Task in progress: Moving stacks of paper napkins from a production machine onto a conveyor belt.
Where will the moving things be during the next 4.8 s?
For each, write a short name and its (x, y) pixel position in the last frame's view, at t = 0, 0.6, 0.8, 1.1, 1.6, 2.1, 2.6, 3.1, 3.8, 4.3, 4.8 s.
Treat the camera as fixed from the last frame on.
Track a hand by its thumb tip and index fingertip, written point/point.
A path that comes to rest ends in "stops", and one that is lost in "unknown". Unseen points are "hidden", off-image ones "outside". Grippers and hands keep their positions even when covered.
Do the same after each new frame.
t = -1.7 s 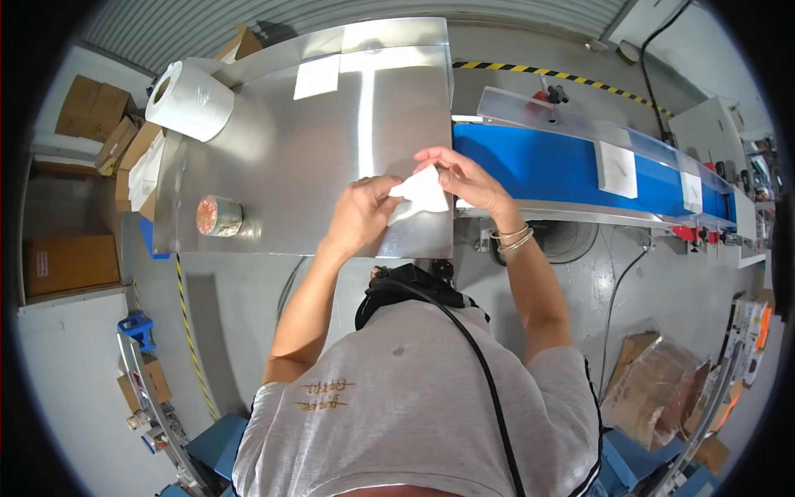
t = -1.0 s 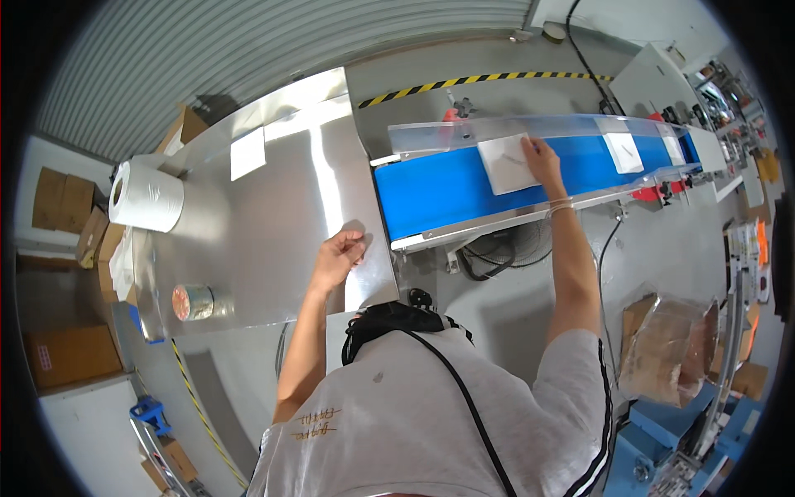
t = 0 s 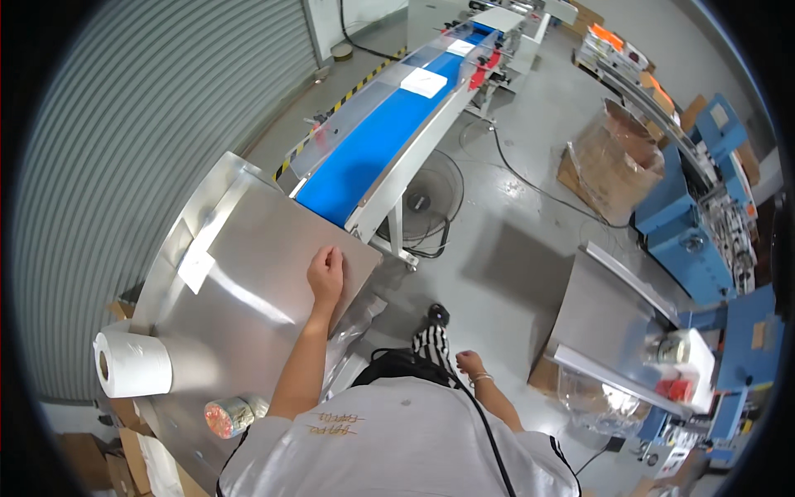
left hand: (337, 251)/(336, 250) (431, 313)/(429, 297) (510, 376)/(514, 366) (552, 418)/(556, 413) (621, 390)/(624, 387) (625, 371)/(622, 370) (623, 353)/(620, 353) (612, 354)/(608, 353) (618, 350)/(613, 351) stops
right hand: (458, 355)/(455, 358) (469, 430)/(471, 427) (486, 450)/(483, 448) (485, 475)/(482, 473) (498, 475)/(493, 473) (599, 432)/(594, 431) (637, 370)/(635, 369) (635, 370)/(637, 366) (633, 358)/(631, 361) stops

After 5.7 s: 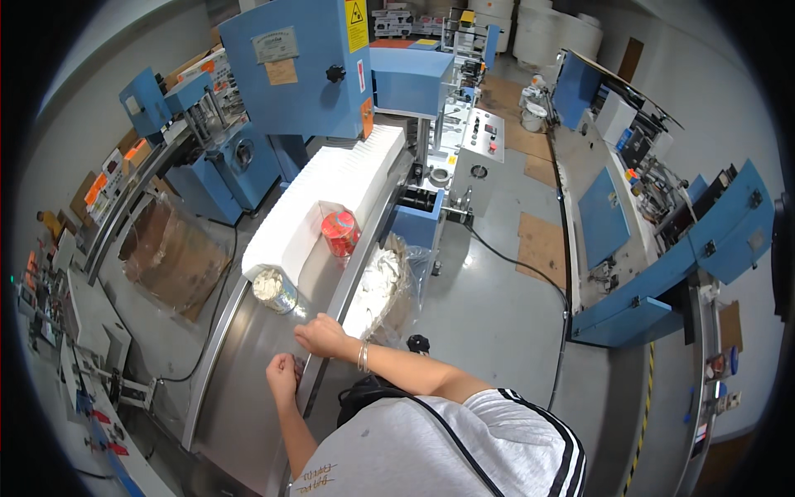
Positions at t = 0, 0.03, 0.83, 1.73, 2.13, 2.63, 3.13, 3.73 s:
left hand: (289, 354)/(292, 358) (289, 354)/(292, 358) (289, 356)/(293, 360) (292, 355)/(295, 356) (295, 354)/(298, 356) (301, 350)/(302, 350) (295, 352)/(295, 352) (273, 368)/(275, 370)
right hand: (299, 338)/(306, 338) (299, 338)/(306, 338) (298, 339)/(304, 339) (303, 336)/(304, 334) (305, 337)/(305, 334) (311, 330)/(310, 328) (311, 338)/(313, 334) (318, 343)/(314, 340)

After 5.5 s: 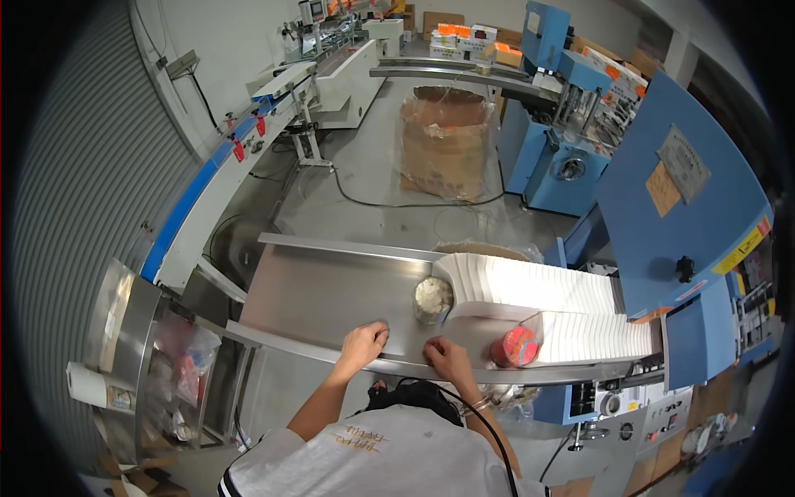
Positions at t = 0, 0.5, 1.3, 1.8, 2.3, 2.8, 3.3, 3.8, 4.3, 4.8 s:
silver can with white filling: (434, 299) (434, 299) (420, 326) (392, 326) stops
left hand: (385, 333)/(384, 331) (387, 339)/(387, 338) (457, 272)/(452, 275) (450, 257)/(453, 269) (451, 261)/(450, 271) (458, 262)/(440, 266) (454, 266)/(448, 265) (447, 270)/(443, 269) (447, 273)/(444, 270) (446, 273)/(437, 267)
right hand: (428, 346)/(430, 345) (428, 351)/(431, 348) (429, 350)/(437, 341) (421, 349)/(422, 333) (432, 323)/(433, 315) (443, 335)/(443, 326) (545, 337)/(546, 330) (596, 286)/(600, 286) (599, 287)/(601, 287) (588, 288)/(590, 290)

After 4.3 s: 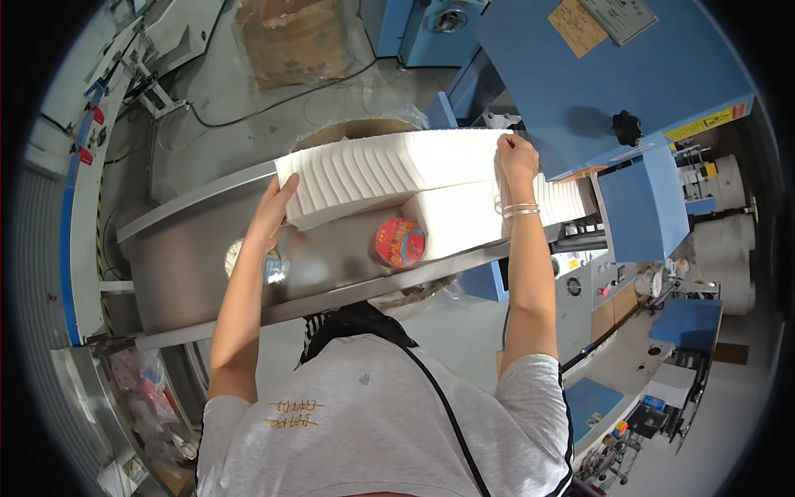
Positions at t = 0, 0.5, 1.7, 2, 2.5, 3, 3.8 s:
long row of white napkins: (395, 168) (387, 168) (216, 211) (269, 203) (276, 212) (273, 216) (243, 220)
silver can with white filling: (255, 261) (255, 261) (255, 261) (255, 261) (245, 272) (439, 154) (416, 173)
left hand: (294, 176)/(296, 171) (292, 177)/(288, 170) (165, 212)/(171, 205) (204, 206)/(205, 190) (202, 209)/(201, 191) (192, 219)/(190, 199) (185, 223)/(190, 203)
right hand: (501, 139)/(504, 139) (487, 143)/(490, 145) (275, 178)/(314, 172) (337, 190)/(379, 192) (248, 286)/(255, 250) (431, 155)/(470, 134) (306, 204)/(339, 215)

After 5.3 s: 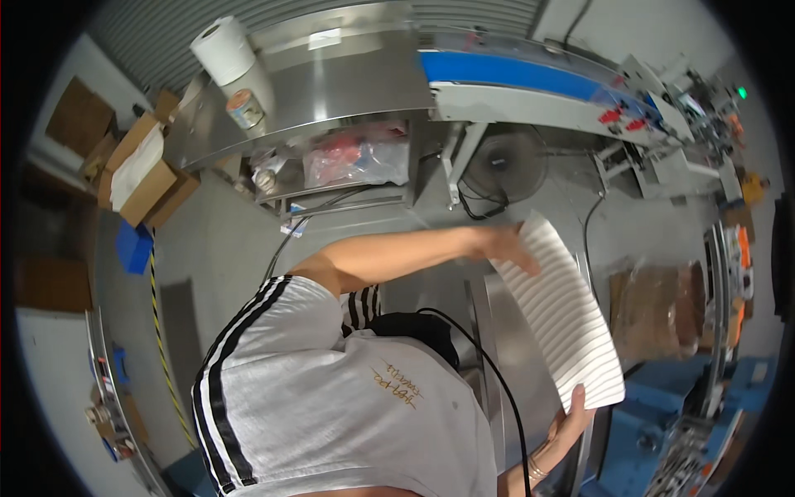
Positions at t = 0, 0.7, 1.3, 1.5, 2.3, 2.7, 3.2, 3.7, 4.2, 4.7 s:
long row of white napkins: (565, 317) (343, 90) (339, 75) (341, 79) (344, 69) (343, 72) (340, 72) (336, 72) stops
small stack of white napkins: hidden hidden hidden hidden (451, 15) (494, 63) (556, 6) stops
small stack of white napkins: hidden hidden hidden hidden hidden hidden (441, 56) (603, 51) stops
small stack of white napkins: hidden hidden hidden hidden hidden hidden hidden (422, 23) (480, 67) (579, 57)
left hand: (539, 275)/(544, 250) (302, 84)/(300, 91) (422, 80)/(392, 56) (420, 86)/(401, 66) (406, 90)/(393, 73) (400, 92)/(397, 77) (393, 91)/(388, 74) (393, 93)/(395, 81) (385, 91)/(386, 78) (377, 93)/(371, 78)
right hand: (579, 386)/(596, 373) (400, 88)/(399, 86) (418, 75)/(411, 83) (418, 80)/(413, 77) (430, 77)/(426, 79) (498, 74)/(513, 62) (439, 73)/(444, 79) (426, 83)/(416, 64) (486, 71)/(498, 65) (431, 70)/(434, 76)

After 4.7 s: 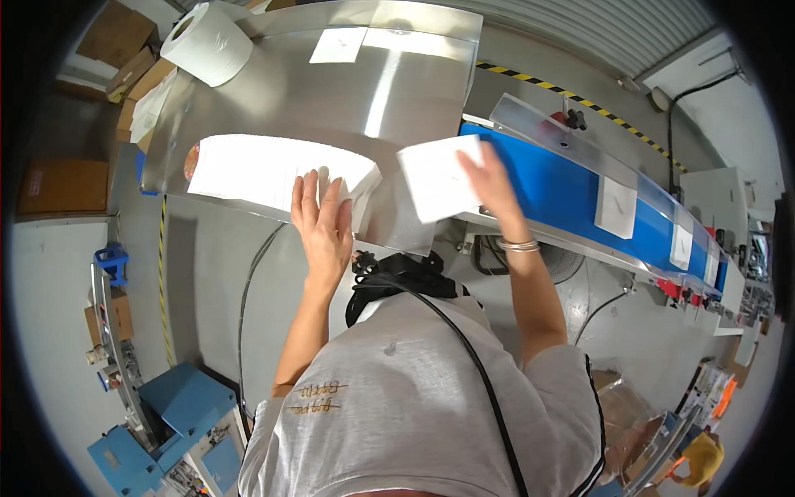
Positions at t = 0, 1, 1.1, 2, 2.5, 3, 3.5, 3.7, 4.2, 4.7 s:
long row of white napkins: (283, 170) (278, 165) (279, 165) (268, 168) (266, 167) (261, 164) (260, 165) (258, 166) (255, 167) (252, 164)
small stack of white napkins: (441, 178) (618, 212) (618, 212) (618, 212) (618, 212) (618, 212) hidden hidden hidden hidden
small stack of white napkins: hidden (515, 166) (689, 269) (689, 269) (689, 269) (689, 269) (689, 269) (689, 269) hidden hidden
small stack of white napkins: hidden hidden hidden (288, 188) (499, 160) (602, 225) stops
small stack of white napkins: hidden hidden hidden hidden hidden (345, 174) (532, 169) (538, 175) stops
small stack of white napkins: hidden hidden hidden hidden hidden hidden hidden (319, 168) (468, 159) (531, 174)
left hand: (344, 206)/(340, 182) (340, 202)/(341, 185) (341, 203)/(343, 186) (335, 199)/(336, 182) (322, 196)/(320, 176) (326, 196)/(325, 178) (314, 188)/(312, 171) (318, 192)/(319, 175) (304, 192)/(302, 173) (311, 192)/(311, 175)
right hand: (457, 155)/(464, 156) (518, 159)/(537, 147) (497, 162)/(514, 141) (426, 178)/(429, 144) (524, 153)/(535, 155) (363, 181)/(356, 154) (536, 154)/(558, 151) (420, 166)/(423, 137) (491, 146)/(498, 155) (348, 172)/(340, 147)

